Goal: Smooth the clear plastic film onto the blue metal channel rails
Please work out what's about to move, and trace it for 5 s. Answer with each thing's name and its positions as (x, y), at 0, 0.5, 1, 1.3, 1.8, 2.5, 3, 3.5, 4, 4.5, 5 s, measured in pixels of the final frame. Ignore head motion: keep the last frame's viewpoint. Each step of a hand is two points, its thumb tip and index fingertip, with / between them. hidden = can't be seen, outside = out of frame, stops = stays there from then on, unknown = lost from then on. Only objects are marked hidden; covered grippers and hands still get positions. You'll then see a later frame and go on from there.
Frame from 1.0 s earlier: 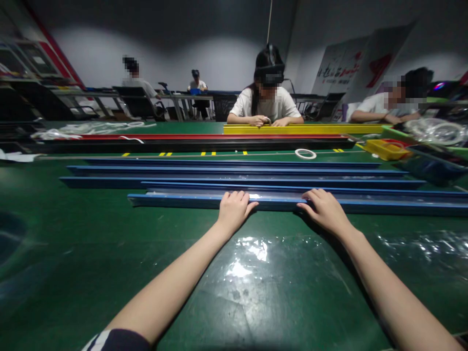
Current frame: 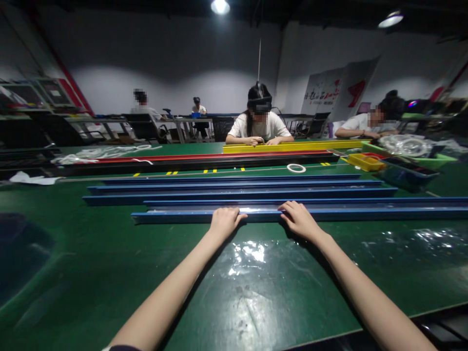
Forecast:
blue metal channel rail: (300, 212) (297, 215) (282, 213) (276, 210) (274, 209) (274, 205) (284, 210) (268, 209) (251, 207) (240, 205) (238, 202)
left hand: (246, 215)/(236, 217) (233, 221)/(233, 215) (194, 217)/(196, 218) (193, 218)/(194, 220) (178, 216)/(179, 220) (183, 209)/(183, 206) (242, 223)/(235, 203) (217, 225)/(213, 206) (177, 220)/(182, 205) (217, 204)/(220, 200) (219, 202)/(219, 191)
right hand: (280, 216)/(278, 213) (249, 218)/(249, 218) (251, 218)/(252, 219) (252, 219)/(252, 220) (251, 220)/(253, 220) (267, 219)/(267, 203) (287, 222)/(290, 203) (262, 223)/(268, 205) (219, 223)/(233, 204) (221, 212)/(227, 200) (243, 202)/(247, 191)

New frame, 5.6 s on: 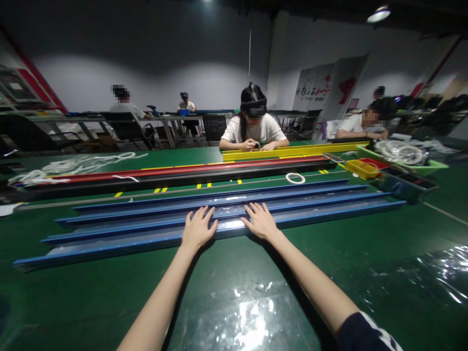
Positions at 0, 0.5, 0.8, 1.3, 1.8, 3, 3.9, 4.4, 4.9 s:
blue metal channel rail: (231, 199) (231, 199) (231, 199) (229, 194) (229, 193) (235, 194) (262, 252) (254, 246) (248, 242)
left hand: (216, 221)/(215, 208) (210, 208)/(208, 198) (211, 200)/(207, 192) (213, 199)/(208, 191) (212, 200)/(208, 189) (210, 211)/(205, 191) (257, 264)/(240, 237) (245, 260)/(230, 235) (240, 256)/(227, 232)
right hand: (242, 219)/(245, 206) (245, 201)/(248, 190) (246, 197)/(248, 188) (244, 196)/(246, 186) (244, 195)/(247, 186) (258, 201)/(260, 181) (303, 247)/(303, 226) (290, 243)/(289, 224) (284, 241)/(284, 222)

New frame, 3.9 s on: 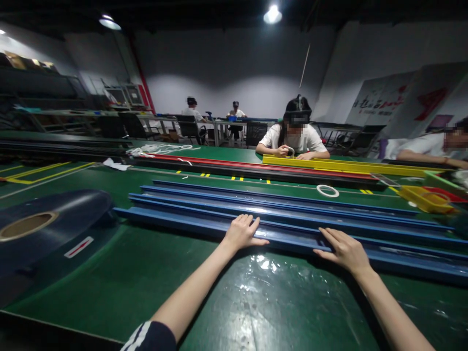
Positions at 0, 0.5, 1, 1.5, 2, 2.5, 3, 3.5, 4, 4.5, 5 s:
blue metal channel rail: (274, 237) (267, 230) (262, 223) (259, 219) (253, 217) (232, 215) (221, 211) (207, 205) (211, 204) (205, 206) (227, 206)
clear plastic film strip: (263, 278) (263, 278) (263, 278) (263, 278) (263, 278) (263, 278) (263, 278) (263, 278) (263, 278) (263, 278) (258, 268)
left hand: (267, 244)/(258, 220) (258, 239)/(250, 218) (255, 235)/(248, 214) (245, 230)/(241, 211) (237, 224)/(234, 207) (205, 219)/(204, 203) (192, 209)/(192, 202) (249, 220)/(252, 214) (239, 216)/(242, 211) (231, 216)/(233, 212) (244, 251)/(239, 245)
right hand: (316, 248)/(320, 230) (303, 242)/(306, 225) (298, 239)/(302, 222) (287, 234)/(293, 218) (277, 229)/(284, 215) (275, 232)/(277, 216) (289, 235)/(297, 221) (247, 228)/(260, 219) (279, 228)/(280, 220) (298, 259)/(297, 256) (303, 270)/(303, 270)

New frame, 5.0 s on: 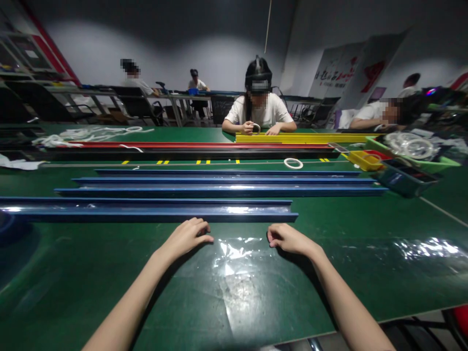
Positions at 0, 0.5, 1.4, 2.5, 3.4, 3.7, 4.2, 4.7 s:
clear plastic film strip: (230, 253) (227, 246) (198, 214) (193, 204) (192, 205) (190, 205) (188, 205) (184, 205)
left hand: (215, 240)/(209, 234) (209, 234)/(205, 236) (185, 212)/(181, 215) (227, 216)/(229, 208) (236, 226)/(239, 212) (232, 221)/(233, 209) (233, 223)/(235, 210) (234, 225)/(238, 211)
right hand: (274, 244)/(273, 243) (276, 233)/(271, 232) (296, 205)/(294, 203) (250, 227)/(250, 209) (265, 234)/(260, 215) (284, 216)/(284, 212) (277, 222)/(274, 210) (270, 228)/(266, 215)

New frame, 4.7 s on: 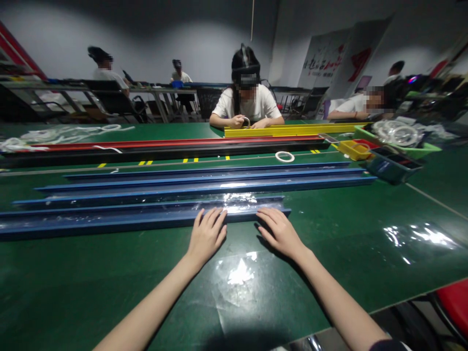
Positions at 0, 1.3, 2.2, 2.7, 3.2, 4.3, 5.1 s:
left hand: (225, 227)/(228, 212) (223, 227)/(228, 213) (230, 220)/(234, 212) stops
right hand: (263, 227)/(257, 214) (275, 218)/(272, 205) (286, 214)/(280, 208) (285, 214)/(281, 209) (285, 215)/(281, 208) (284, 216)/(284, 212) (285, 215)/(285, 212)

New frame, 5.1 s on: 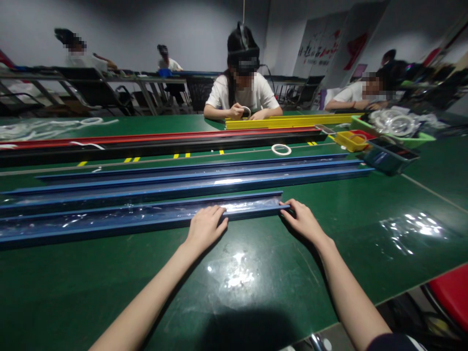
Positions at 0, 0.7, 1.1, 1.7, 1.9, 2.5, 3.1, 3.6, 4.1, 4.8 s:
left hand: (226, 219)/(225, 212) (226, 218)/(225, 212) (227, 218)/(224, 215) (226, 218)/(225, 214) (226, 218)/(223, 215) (226, 218)/(220, 217) (226, 217)/(219, 217) (226, 219)/(219, 211) (225, 219)/(214, 216) (225, 219)/(211, 215)

